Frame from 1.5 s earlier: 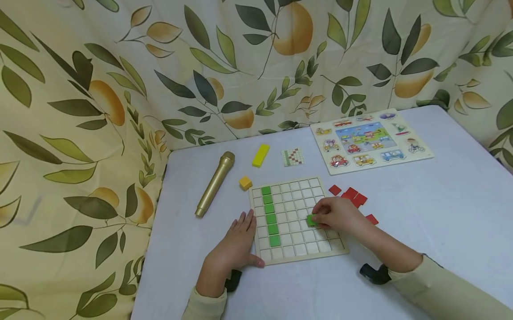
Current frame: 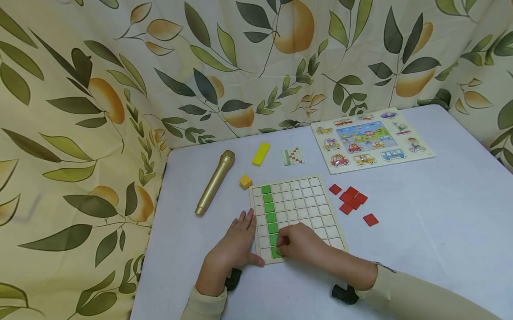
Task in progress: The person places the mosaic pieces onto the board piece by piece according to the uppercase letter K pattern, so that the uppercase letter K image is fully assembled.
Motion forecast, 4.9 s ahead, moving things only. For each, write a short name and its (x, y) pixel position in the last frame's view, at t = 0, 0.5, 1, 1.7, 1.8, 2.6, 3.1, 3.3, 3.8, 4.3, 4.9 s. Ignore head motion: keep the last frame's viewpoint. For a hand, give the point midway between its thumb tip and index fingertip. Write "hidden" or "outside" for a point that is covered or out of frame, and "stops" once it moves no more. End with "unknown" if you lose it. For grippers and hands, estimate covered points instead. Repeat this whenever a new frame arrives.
red square tile: (370, 220) (370, 220) (370, 220) (369, 216) (369, 217) (356, 215) (319, 211) (309, 212) (289, 214) (281, 216) (282, 216)
right hand: (286, 250) (287, 249) (321, 226) (375, 218) (377, 219) (363, 214) (330, 209) (319, 209) (299, 211) (291, 213) (295, 212)

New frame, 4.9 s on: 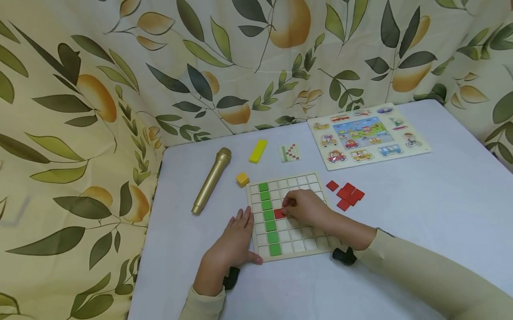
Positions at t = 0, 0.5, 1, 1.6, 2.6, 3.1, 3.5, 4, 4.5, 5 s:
red square tile: (358, 194) (358, 194) (358, 194) (359, 195) (317, 195) (296, 198) (287, 202) stops
right hand: (293, 209) (332, 201) (361, 195) (367, 195) (327, 193) (305, 195) (297, 199) (296, 200) (303, 195) (346, 184)

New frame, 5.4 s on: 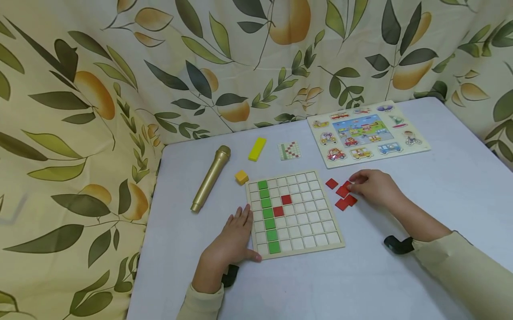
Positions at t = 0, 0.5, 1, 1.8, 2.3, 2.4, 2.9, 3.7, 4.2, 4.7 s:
red square tile: (349, 186) (349, 185) (338, 182) (307, 186) (297, 187) stops
right hand: (357, 185) (356, 184) (346, 179) (317, 184) (306, 183) (304, 184) (302, 186) (331, 184) (358, 197) (357, 199)

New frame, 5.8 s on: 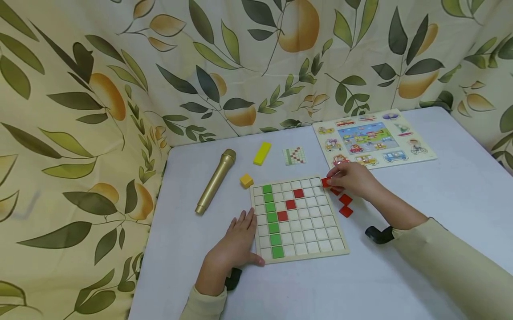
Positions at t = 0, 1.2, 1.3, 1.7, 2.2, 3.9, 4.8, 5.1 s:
red square tile: (326, 182) (304, 183) stops
red square tile: (345, 199) (345, 199) (345, 199) (345, 199) (345, 199) (331, 201) (297, 223) (294, 225)
right hand: (335, 181) (314, 180) (314, 180) (316, 178) (347, 184) (340, 199) (306, 219) (304, 221)

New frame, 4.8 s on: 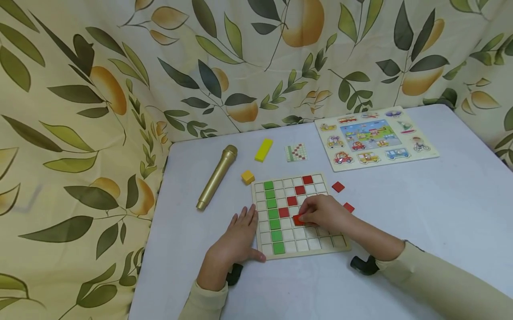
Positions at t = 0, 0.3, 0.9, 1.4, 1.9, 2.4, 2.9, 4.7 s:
red square tile: (349, 207) (349, 207) (349, 207) (349, 207) (348, 207) (346, 208) (345, 209) (310, 232)
right hand: (308, 217) (306, 218) (306, 219) (313, 212) (344, 204) (353, 208) (352, 207) (320, 230)

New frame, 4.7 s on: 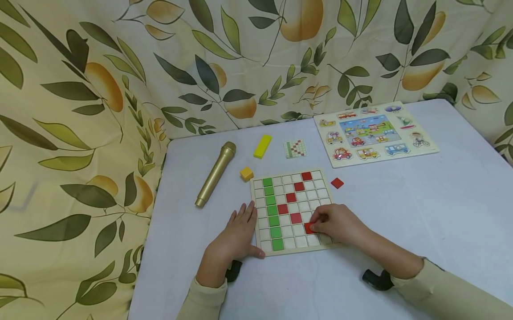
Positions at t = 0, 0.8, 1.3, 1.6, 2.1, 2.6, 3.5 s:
red square tile: (337, 183) (337, 183) (337, 183) (336, 182) (336, 183) (336, 183) (332, 221)
right hand: (319, 226) (319, 226) (331, 204) (345, 187) (346, 182) (344, 182) (341, 219)

